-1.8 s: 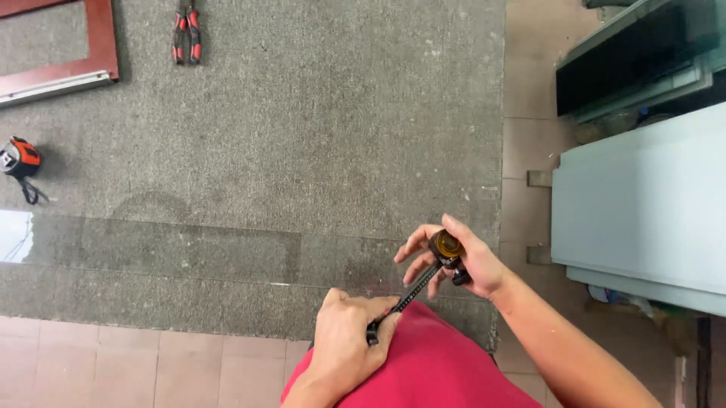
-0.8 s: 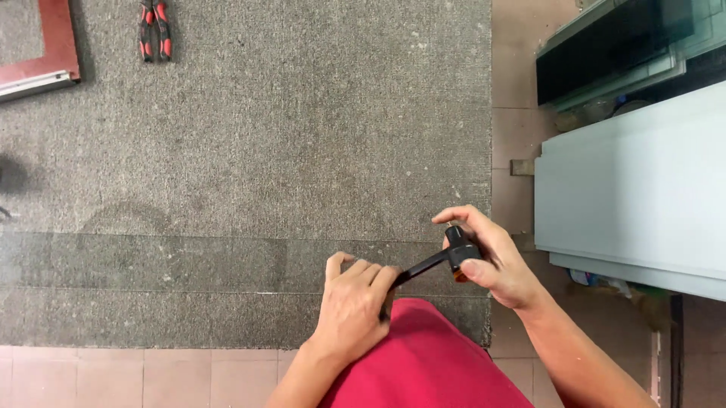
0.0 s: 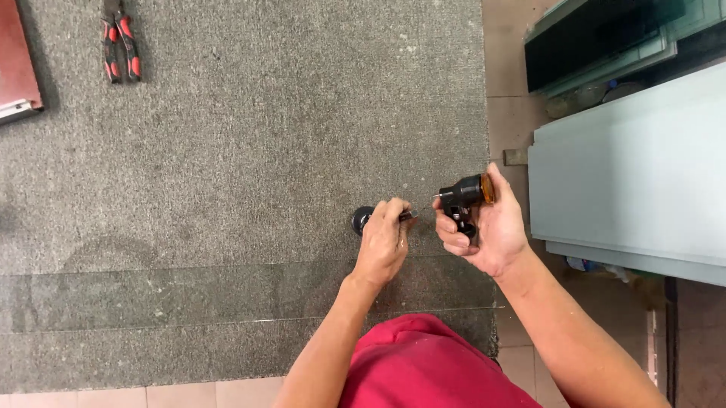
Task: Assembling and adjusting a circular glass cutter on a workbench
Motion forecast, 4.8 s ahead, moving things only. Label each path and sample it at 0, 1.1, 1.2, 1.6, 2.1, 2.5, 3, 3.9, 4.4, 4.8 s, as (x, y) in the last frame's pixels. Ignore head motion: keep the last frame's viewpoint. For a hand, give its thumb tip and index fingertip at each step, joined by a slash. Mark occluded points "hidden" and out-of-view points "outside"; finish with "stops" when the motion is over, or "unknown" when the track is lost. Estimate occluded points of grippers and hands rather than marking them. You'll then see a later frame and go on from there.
black cutter head with amber oil cap: (466, 196) (446, 205) (455, 212) (466, 216) (464, 233) (461, 221) (458, 229) (447, 214) (459, 232) (452, 250)
black ruler arm with suction cup: (383, 219) (400, 229) (407, 235) (409, 242) (415, 256) (381, 284) (383, 290) (413, 296) (408, 317) (400, 328)
left hand: (410, 214)/(408, 213) (429, 214)/(432, 224) (436, 220)/(437, 227) (444, 223)/(448, 224) (452, 237)/(445, 233) (410, 262)/(413, 249) (383, 250)/(396, 256) (409, 281)/(424, 282) (394, 359)/(409, 311) (387, 360)/(401, 317)
right hand: (489, 165)/(434, 203) (451, 237)/(444, 218) (452, 244)/(447, 223) (480, 242)/(458, 224) (470, 230)/(435, 223) (465, 239)/(435, 212) (460, 250)/(433, 213) (422, 234)/(425, 210) (432, 250)/(435, 235) (462, 250)/(429, 253)

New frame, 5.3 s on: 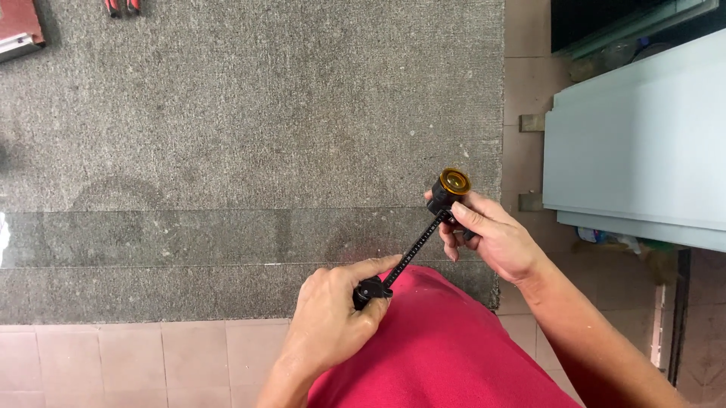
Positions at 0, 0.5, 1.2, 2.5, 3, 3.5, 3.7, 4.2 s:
black cutter head with amber oil cap: (450, 192) (449, 211) (458, 200) (443, 177) (461, 194) (473, 204) (473, 215) (482, 210)
black ruler arm with suction cup: (399, 266) (403, 281) (407, 275) (400, 250) (408, 257) (416, 270) stops
left hand: (374, 303)/(400, 260) (383, 316)/(405, 271) (395, 312)/(404, 268) (387, 278)/(393, 253) (390, 286)/(399, 257) (396, 306)/(404, 273) (401, 310)/(402, 272) (395, 282)/(399, 279)
right hand: (454, 207)/(427, 196) (453, 224)/(427, 209) (451, 228)/(431, 193) (469, 195)/(440, 164) (477, 192)/(430, 168) (459, 236)/(436, 199) (460, 234)/(438, 201) (474, 227)/(447, 185)

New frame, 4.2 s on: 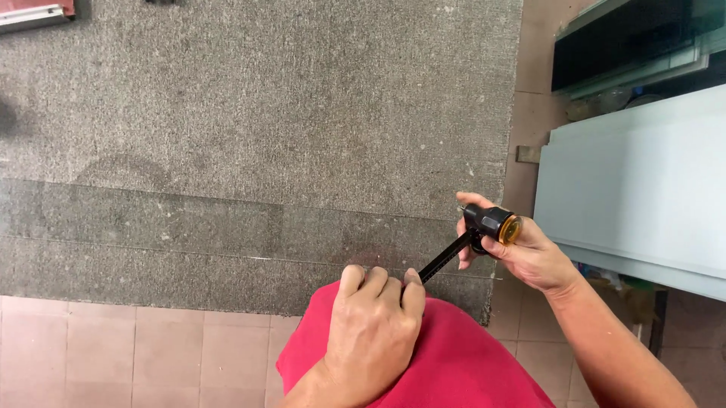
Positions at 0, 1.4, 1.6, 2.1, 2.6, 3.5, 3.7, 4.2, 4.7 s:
black cutter head with amber oil cap: (490, 226) (425, 172) (426, 174) (415, 182) (412, 181) (411, 187) (409, 185) (422, 177) (458, 142)
black ruler arm with suction cup: (425, 275) (397, 223) (398, 224) (400, 220) (371, 228) (389, 231) (389, 230) (394, 227) (404, 173)
left hand: (404, 285)/(407, 282) (386, 244)/(392, 230) (387, 243)/(393, 229) (390, 242)/(394, 227) (362, 255)/(364, 238) (379, 253)/(381, 242) (378, 249)/(382, 238) (382, 251)/(387, 234) (404, 180)/(411, 163)
right hand: (482, 240)/(458, 199) (431, 202)/(439, 182) (441, 186)/(434, 189) (436, 194)/(428, 185) (404, 205)/(422, 191) (413, 209)/(422, 195) (412, 208)/(422, 192) (428, 181)/(421, 182) (464, 154)/(471, 117)

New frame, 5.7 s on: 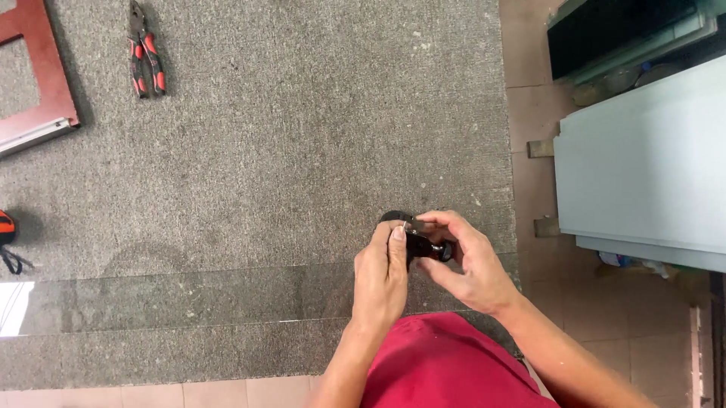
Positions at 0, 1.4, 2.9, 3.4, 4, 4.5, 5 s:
black cutter head with amber oil cap: (429, 246) (412, 220) (443, 227) (431, 222) (429, 219) (423, 225) (419, 220)
black ruler arm with suction cup: (398, 227) (393, 204) (398, 222) (413, 217) (413, 215) (408, 221) (404, 214)
left hand: (395, 227)/(412, 231) (391, 202)/(399, 227) (422, 210)/(425, 232) (402, 202)/(412, 228) (401, 199)/(411, 224) (396, 201)/(407, 224) (395, 201)/(408, 223)
right hand: (420, 259)/(416, 225) (422, 203)/(424, 231) (449, 209)/(438, 229) (427, 199)/(418, 228) (431, 197)/(421, 223) (427, 200)/(419, 227) (416, 200)/(411, 226)

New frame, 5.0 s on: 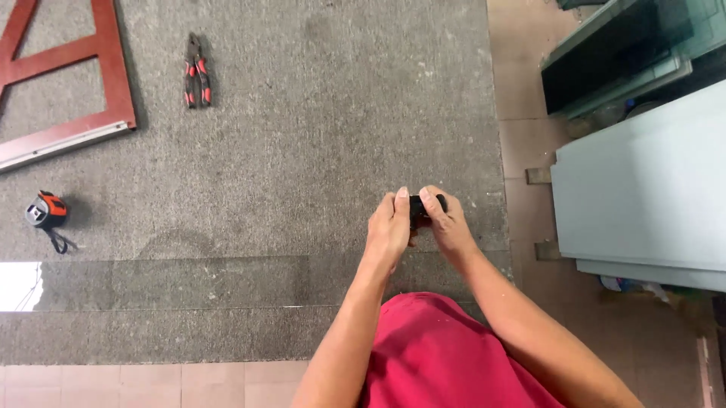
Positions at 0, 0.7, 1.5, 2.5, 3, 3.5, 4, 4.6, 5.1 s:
black cutter head with amber oil cap: (421, 210) (424, 212) (429, 169) (454, 261) (450, 285) (469, 309) (476, 328) (457, 258) (450, 258)
black ruler arm with suction cup: (408, 205) (406, 208) (417, 206) (415, 324) (404, 345) (429, 353) (432, 376) (384, 302) (377, 279)
left hand: (401, 192)/(412, 215) (405, 191)/(413, 216) (422, 206)/(415, 210) (426, 309)/(421, 339) (414, 332)/(399, 355) (426, 356)/(403, 369) (432, 395)/(402, 386) (334, 349)/(356, 278) (369, 285)/(323, 245)
right hand: (419, 191)/(414, 216) (420, 190)/(420, 215) (448, 156)/(438, 162) (448, 276)/(429, 272) (442, 300)/(426, 288) (447, 326)/(444, 311) (444, 353)/(455, 338) (446, 265)/(437, 271) (426, 270)/(436, 265)

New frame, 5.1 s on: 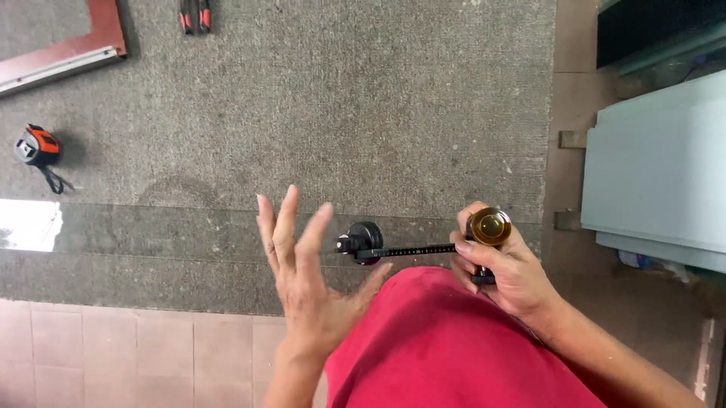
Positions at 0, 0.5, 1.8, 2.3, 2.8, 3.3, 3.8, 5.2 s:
black cutter head with amber oil cap: (487, 232) (491, 283) (436, 183) (432, 166) (439, 201) (469, 201) (455, 253) (460, 263)
black ruler arm with suction cup: (397, 249) (420, 310) (419, 218) (418, 207) (425, 225) (435, 253) (453, 270) (463, 266)
left hand: (390, 259)/(339, 210) (396, 318)/(389, 322) (420, 226)/(411, 234) (420, 211)/(413, 224) (438, 221)/(431, 232) (437, 287)/(434, 247) (461, 313)/(438, 281) (472, 308)/(438, 293)
right hand: (455, 244)/(468, 239) (450, 302)/(473, 295) (449, 203)/(448, 204) (440, 202)/(453, 169) (445, 214)/(430, 187) (471, 226)/(466, 189) (465, 282)/(462, 247) (465, 283)/(462, 242)

